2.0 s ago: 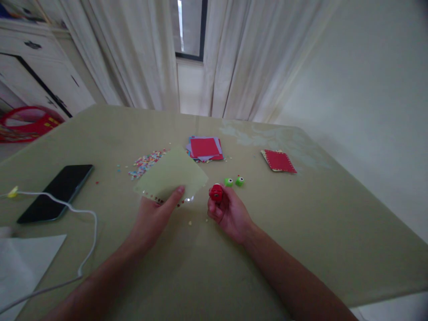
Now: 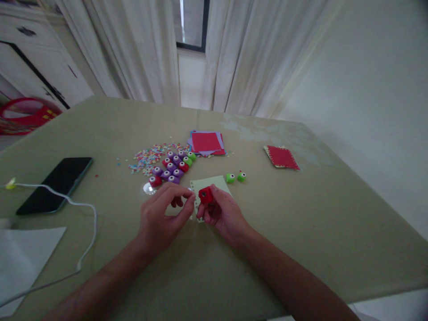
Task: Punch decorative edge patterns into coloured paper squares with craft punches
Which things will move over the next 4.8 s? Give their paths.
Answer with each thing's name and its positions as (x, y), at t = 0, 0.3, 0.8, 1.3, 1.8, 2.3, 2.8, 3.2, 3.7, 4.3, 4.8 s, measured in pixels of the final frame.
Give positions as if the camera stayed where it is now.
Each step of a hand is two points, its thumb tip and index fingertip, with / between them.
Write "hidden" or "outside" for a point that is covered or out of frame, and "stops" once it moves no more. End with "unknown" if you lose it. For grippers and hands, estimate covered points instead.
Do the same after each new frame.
light green paper square: (213, 192) (213, 192) (213, 192) (215, 193) (143, 143) (188, 159) (195, 166) (192, 164) (195, 165) (200, 172) (202, 175)
red craft punch: (206, 196) (211, 193) (264, 164) (255, 170) stops
purple craft punch: (173, 180) (173, 180) (173, 180) (185, 186) (196, 192) (207, 198) (224, 185) (223, 182) (224, 182) (220, 185) (220, 187)
left hand: (191, 196)/(193, 197) (181, 188)/(182, 189) (196, 198)/(196, 184) (194, 191)/(193, 188) (149, 159)/(146, 165) (182, 178)/(179, 183) (188, 181)/(177, 191) (188, 183)/(180, 189) (190, 184)/(183, 189) (193, 186)/(187, 196) (193, 188)/(188, 198)
right hand: (212, 183)/(201, 198) (217, 180)/(205, 197) (258, 161)/(261, 160) (261, 162)/(263, 157) (169, 193)/(166, 177) (198, 204)/(201, 191) (226, 181)/(220, 178) (225, 181)/(223, 175) (226, 181)/(228, 175) (219, 186)/(220, 183) (220, 186)/(219, 187)

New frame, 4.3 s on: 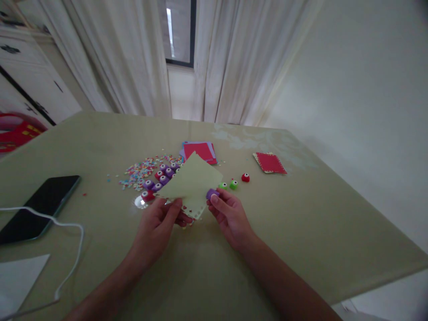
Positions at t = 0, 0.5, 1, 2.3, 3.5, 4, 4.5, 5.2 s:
light green paper square: (192, 184) (194, 187) (195, 186) (197, 187) (116, 159) (136, 168) (163, 177) (161, 185)
purple craft punch: (170, 186) (170, 186) (170, 186) (170, 186) (170, 186) (176, 198) (197, 207) (201, 202)
left hand: (186, 198)/(181, 208) (186, 200)/(181, 211) (184, 201)/(181, 212) (186, 203)/(184, 213) (129, 181)/(130, 189) (137, 177)/(133, 183) (161, 187)/(156, 186) (180, 199)/(178, 209)
right hand: (211, 196)/(212, 192) (212, 196)/(212, 197) (210, 196)/(211, 198) (209, 197)/(211, 203) (211, 197)/(206, 190) (176, 201)/(174, 196) (194, 202)/(190, 199) (191, 206)/(195, 198)

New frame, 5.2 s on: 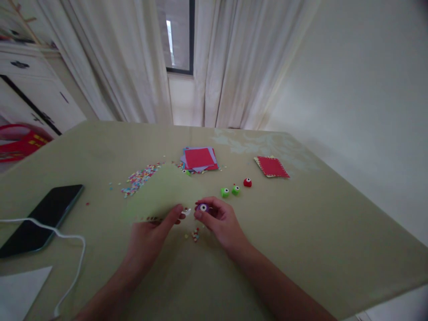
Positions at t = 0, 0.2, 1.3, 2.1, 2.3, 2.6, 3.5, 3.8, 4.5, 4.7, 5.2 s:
light green paper square: (163, 193) (163, 193) (176, 197) (178, 198) (177, 196) (162, 189) (137, 177) (158, 191) (159, 193) (161, 194) (164, 194)
red craft punch: hidden hidden hidden hidden hidden hidden (180, 206) (196, 220) (200, 209) stops
left hand: (182, 207)/(180, 217) (182, 206)/(169, 235) (192, 214)/(189, 214) (194, 213)/(195, 210) (192, 212)/(192, 215) (184, 205)/(186, 214) (150, 188)/(158, 197) (177, 200)/(177, 210) (181, 207)/(178, 217) (182, 210)/(180, 216) (184, 209)/(181, 216)
right hand: (192, 214)/(196, 205) (194, 212)/(195, 206) (200, 210)/(206, 201) (197, 210)/(202, 205) (197, 210)/(201, 203) (195, 215)/(198, 198) (181, 207)/(179, 203) (193, 224)/(189, 212) (202, 206)/(200, 203) (200, 207)/(203, 198) (199, 211)/(204, 201)

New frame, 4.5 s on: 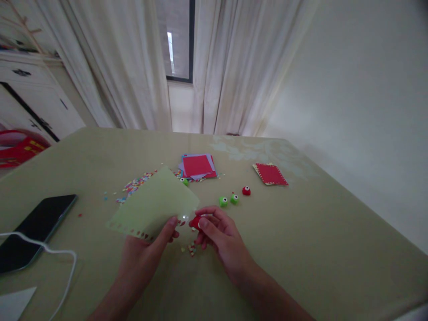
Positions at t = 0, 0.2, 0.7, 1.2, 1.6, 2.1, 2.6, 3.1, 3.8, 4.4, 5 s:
light green paper square: (155, 204) (158, 205) (161, 205) (164, 208) (162, 209) (164, 208) (168, 206) (173, 206) (171, 206) (176, 205) (179, 206)
red craft punch: (197, 222) (197, 222) (198, 223) (200, 222) (202, 221) (204, 218) (207, 216) (204, 218) (202, 221) stops
left hand: (178, 218)/(175, 229) (179, 222)/(176, 228) (181, 221)/(178, 229) (184, 224)/(181, 229) (183, 225)/(180, 224) (185, 223)/(182, 231) (186, 223)/(182, 237) (185, 224)/(183, 235) (185, 224)/(184, 230) (186, 224)/(187, 228) (187, 226)/(189, 223)
right hand: (199, 219)/(197, 214) (197, 220)/(200, 208) (196, 224)/(201, 212) (199, 221)/(203, 212) (199, 221)/(204, 214) (206, 212)/(207, 208) (209, 211)/(209, 208) (205, 215)/(205, 208) (199, 223)/(200, 218) (196, 223)/(198, 227) (196, 223)/(198, 228)

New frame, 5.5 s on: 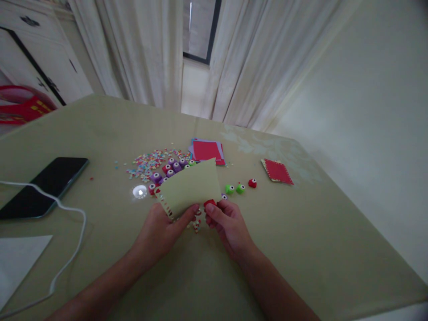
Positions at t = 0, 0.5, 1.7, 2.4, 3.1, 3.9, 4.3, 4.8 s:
light green paper square: (191, 186) (192, 188) (187, 184) (188, 185) (190, 186) (180, 180) (182, 182) (188, 180)

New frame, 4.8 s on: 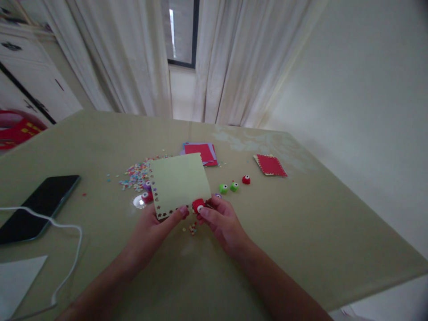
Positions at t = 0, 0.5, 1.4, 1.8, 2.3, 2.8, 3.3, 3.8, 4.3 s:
light green paper square: (179, 184) (179, 184) (177, 184) (177, 184) (176, 187) (173, 188) (175, 191) (177, 192) (176, 186)
left hand: (187, 207)/(186, 203) (188, 206)/(188, 203) (189, 213)/(189, 200) (194, 218)/(192, 203) (196, 215)/(193, 204) (196, 219)/(194, 201) (197, 217)/(193, 204) (199, 215)/(196, 203) (184, 200)/(184, 208)
right hand: (199, 209)/(196, 206) (196, 212)/(195, 205) (199, 207)/(196, 203) (198, 208)/(195, 203) (194, 213)/(193, 207) (195, 214)/(193, 211) (194, 215)/(191, 215) (194, 213)/(195, 218) (193, 213)/(195, 212)

